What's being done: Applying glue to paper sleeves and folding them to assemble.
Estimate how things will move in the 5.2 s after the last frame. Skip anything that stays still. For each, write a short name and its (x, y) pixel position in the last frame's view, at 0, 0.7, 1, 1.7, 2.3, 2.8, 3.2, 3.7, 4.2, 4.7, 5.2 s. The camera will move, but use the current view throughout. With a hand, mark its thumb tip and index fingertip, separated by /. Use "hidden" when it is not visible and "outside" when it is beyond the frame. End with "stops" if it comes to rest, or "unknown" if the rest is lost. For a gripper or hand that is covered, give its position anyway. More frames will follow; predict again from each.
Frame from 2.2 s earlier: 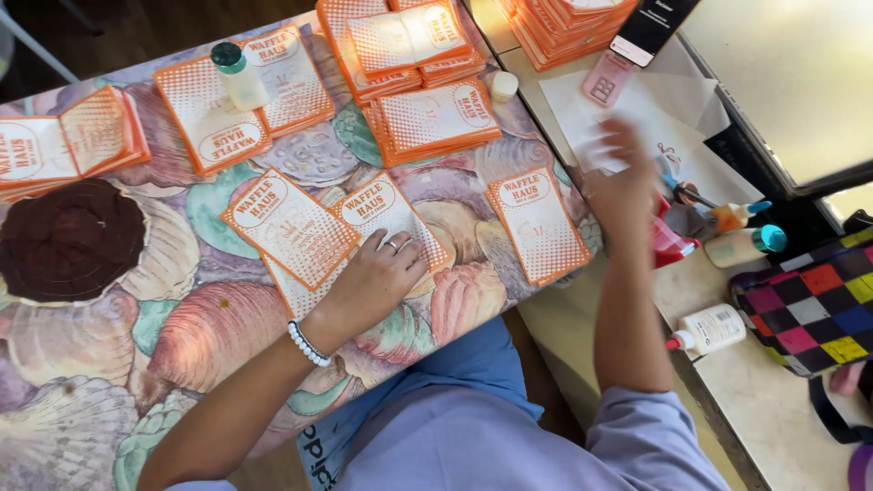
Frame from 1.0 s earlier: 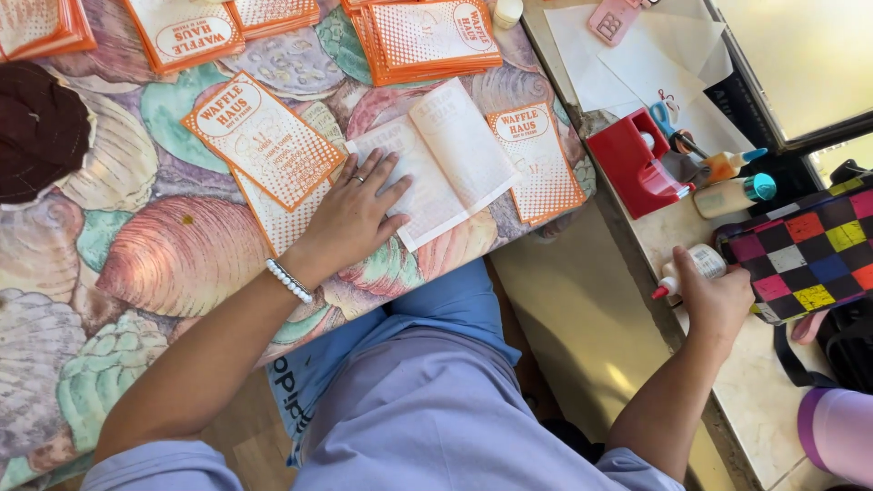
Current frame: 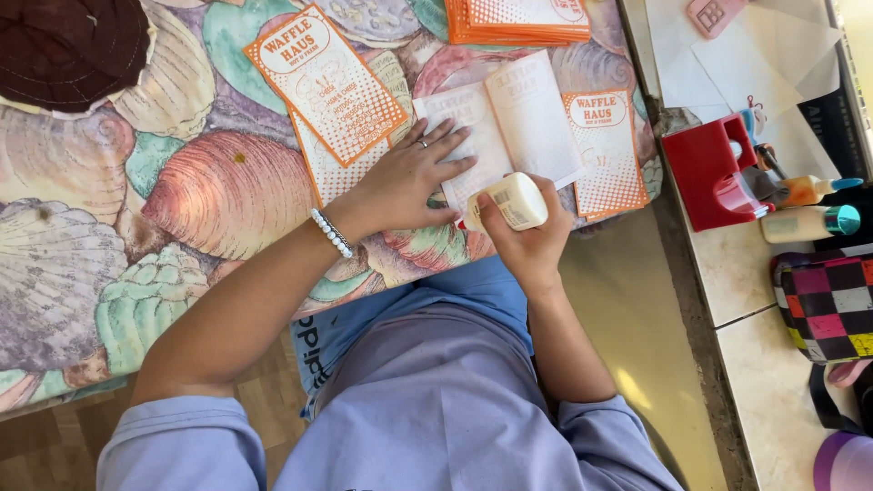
white glue bottle with red tip: (509, 203) (537, 203) (518, 207) (564, 195) (563, 201) (554, 207) (585, 195) (680, 219) (741, 249) (659, 220) (682, 247)
orange and white paper sleeve: (499, 136) (502, 138) (499, 134) (500, 139) (499, 140) (500, 140) (500, 140) (505, 141) (511, 150) (498, 120) (505, 107)
right hand: (483, 197)/(515, 176) (511, 189)/(544, 178) (500, 195)/(532, 186) (551, 176)/(582, 179) (556, 182)/(589, 183) (549, 186)/(581, 185) (579, 174)/(605, 181) (693, 208)/(712, 203) (758, 238)/(753, 231) (663, 211)/(663, 200) (683, 239)/(701, 220)

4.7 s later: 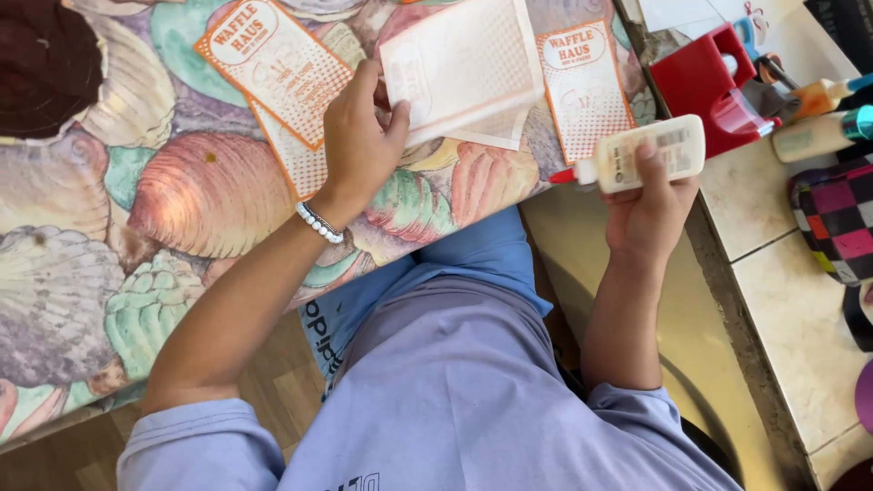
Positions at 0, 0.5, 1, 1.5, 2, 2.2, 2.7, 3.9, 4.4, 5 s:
white glue bottle with red tip: (644, 154) (672, 180) (602, 178) (507, 165) (518, 153) (501, 168) (516, 157) (605, 84) (606, 84) (708, 96)
orange and white paper sleeve: (461, 75) (464, 60) (446, 88) (438, 83) stops
left hand: (405, 102)/(391, 87) (404, 73)/(401, 54) (395, 113)/(378, 91) (445, 173)/(451, 145) (446, 181)/(447, 149) (446, 182)/(447, 148) (447, 182)/(447, 150) (444, 180)/(448, 150) (445, 180)/(448, 150) (443, 179)/(445, 143)
right hand: (650, 145)/(651, 134) (674, 171)/(693, 148) (593, 165)/(623, 150) (481, 164)/(509, 140) (490, 153)/(517, 132) (481, 162)/(507, 141) (499, 147)/(523, 132) (594, 71)/(641, 53) (594, 74)/(642, 53) (703, 84)/(755, 63)

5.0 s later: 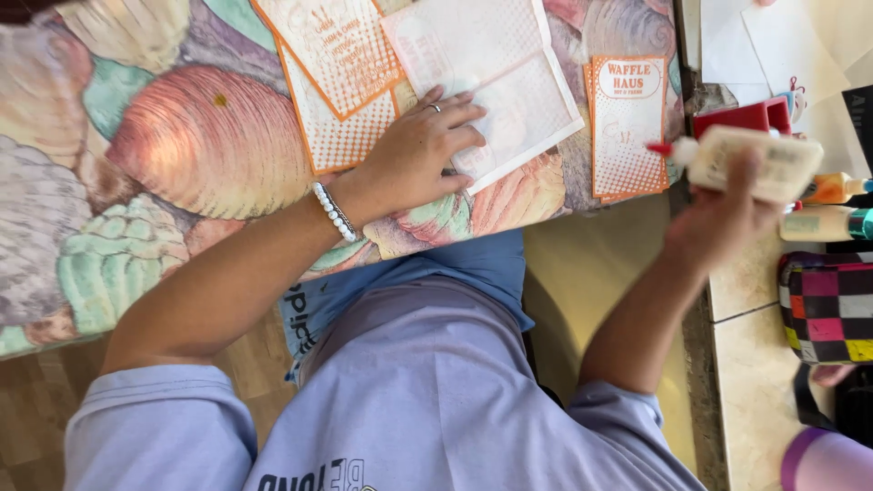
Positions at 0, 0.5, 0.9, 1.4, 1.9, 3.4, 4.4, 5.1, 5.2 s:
white glue bottle with red tip: (747, 164) (764, 306) (746, 306) (757, 316) stops
orange and white paper sleeve: (484, 79) (485, 78) (516, 111) (544, 119) (520, 122) (508, 205) (550, 173) (550, 213) (551, 215)
left hand: (469, 181)/(481, 145) (455, 52)/outside (481, 79)/(511, 33) (553, 142)/(533, 109) (492, 127)/(499, 69) (491, 153)/(493, 154) (482, 170)/(478, 174) (466, 180)/(460, 173) (464, 182)/(459, 175)
right hand: (749, 151)/(799, 143) (768, 296)/(779, 298) (774, 312)/(797, 327) (816, 330)/(824, 341) (690, 246)/(709, 246) (566, 169)/(599, 128) (594, 187)/(623, 129) (639, 230)/(729, 134) (651, 216)/(732, 139)

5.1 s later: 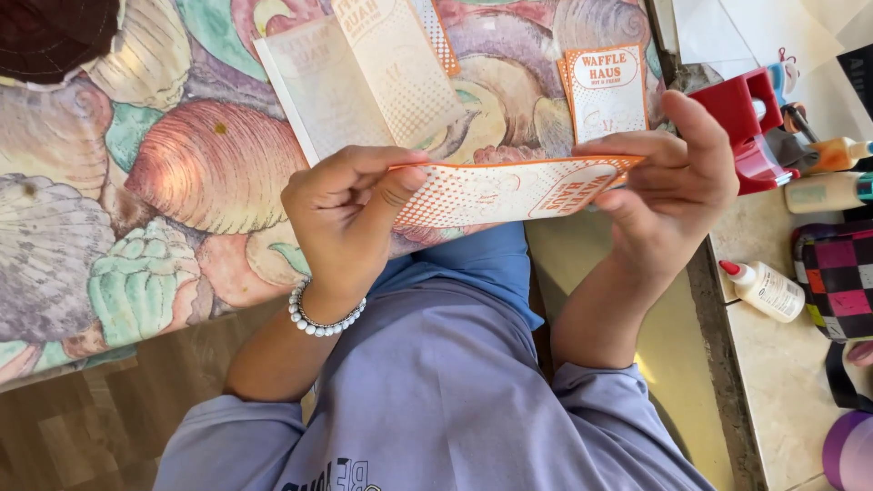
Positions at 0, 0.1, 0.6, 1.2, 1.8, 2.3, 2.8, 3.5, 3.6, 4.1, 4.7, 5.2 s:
orange and white paper sleeve: (507, 191) (511, 194) (513, 195) (503, 194) (466, 205) (486, 200) (491, 208) (609, 112) stops
orange and white paper sleeve: (436, 35) (436, 35) (436, 35) (436, 35) (436, 35) (436, 35) (436, 35) (436, 35) (436, 35) (436, 35) (377, 13) (380, 59)
orange and white paper sleeve: (359, 82) (359, 82) (359, 82) (359, 82) (359, 82) (359, 82) (359, 82) (340, 63) (329, 68) (316, 95) (301, 75) (301, 75)
left hand: (420, 166)/(416, 160) (417, 167)/(415, 162) (419, 168)/(415, 166) (410, 165)/(399, 152) (461, 265)/(454, 203) (455, 260)/(443, 199) (475, 279)/(451, 215) (446, 134)/(483, 100) (435, 139)/(463, 101) (361, 173)/(354, 121) (366, 171)/(347, 119) (367, 153)/(362, 106)
right hand: (602, 200)/(676, 96) (615, 186)/(685, 102) (616, 164)/(703, 109) (589, 142)/(641, 99) (462, 198)/(459, 159) (521, 174)/(512, 145) (517, 247)/(568, 203) (646, 110)/(651, 52) (636, 105)/(655, 53) (447, 83)/(491, 43) (369, 99)/(380, 72) (432, 67)/(427, 60)

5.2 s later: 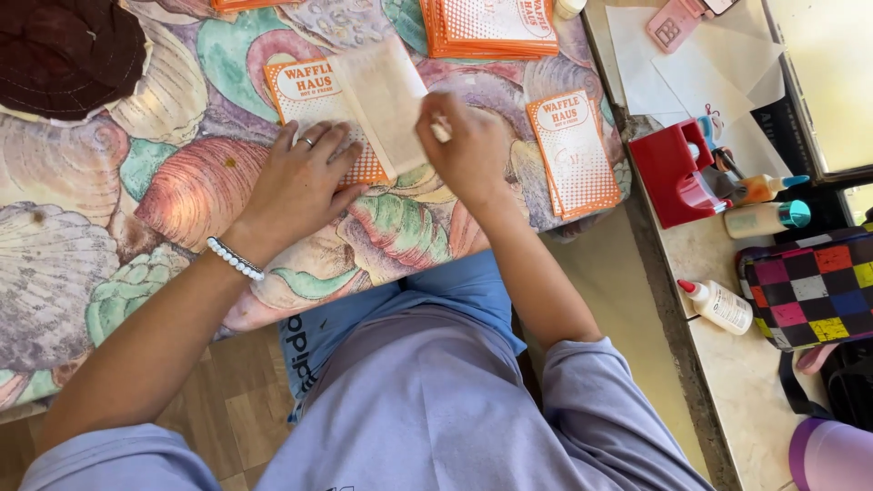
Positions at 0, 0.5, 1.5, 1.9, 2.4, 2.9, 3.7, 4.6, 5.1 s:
white glue bottle with red tip: (719, 306) (719, 306) (719, 306) (710, 299) (666, 197) (466, 191) (455, 197) (496, 194) (524, 188)
orange and white paper sleeve: (386, 106) (456, 125) (455, 125) (453, 131) (455, 136) (446, 134) stops
left hand: (366, 187)/(362, 146) (412, 188)/(423, 159) (408, 193)/(413, 154) (403, 201)/(411, 162) (406, 205)/(419, 163) (413, 207)/(418, 171) stops
right hand: (425, 115)/(422, 108) (535, 130)/(529, 128) (750, 253)/(754, 265) (696, 282)/(723, 300) (651, 189)/(682, 180) (438, 186)/(466, 181) (431, 188)/(460, 183) (478, 180)/(505, 176) (510, 173)/(539, 170)

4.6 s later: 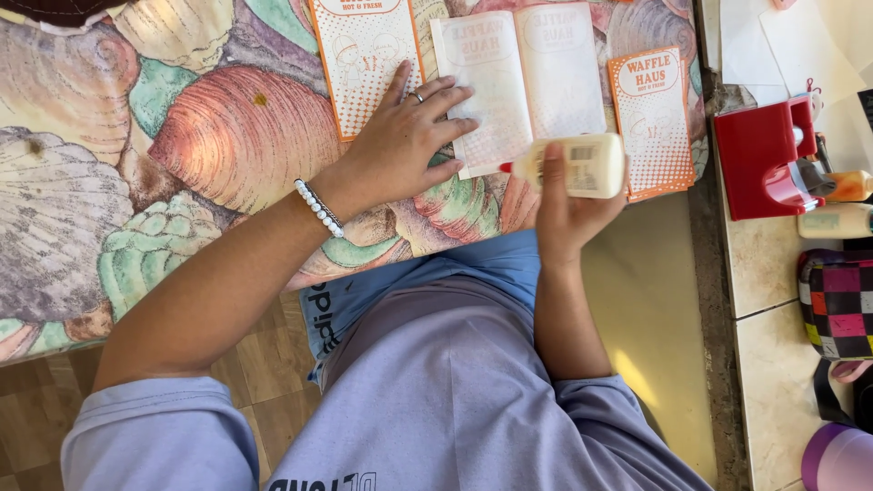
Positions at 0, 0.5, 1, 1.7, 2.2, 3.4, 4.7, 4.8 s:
white glue bottle with red tip: (573, 166) (607, 163) (613, 168) (652, 172) (706, 209) (701, 206) (607, 150) (607, 151)
orange and white paper sleeve: (521, 86) (524, 86) (525, 85) (520, 90) (512, 103) (510, 55) (499, 68) (499, 70)
left hand: (463, 164)/(475, 124) (463, 164)/(475, 125) (463, 163)/(477, 124) (463, 162)/(474, 132) (503, 71)/outside (456, 46)/(444, 50) (479, 149)/(501, 114) (480, 159)/(507, 124)
right hand: (552, 146)/(584, 145) (590, 141)/(625, 141) (595, 144)/(631, 148) (651, 148)/(672, 146) (717, 191)/(724, 187) (713, 189)/(710, 186) (594, 137)/(605, 125) (592, 140)/(607, 125)

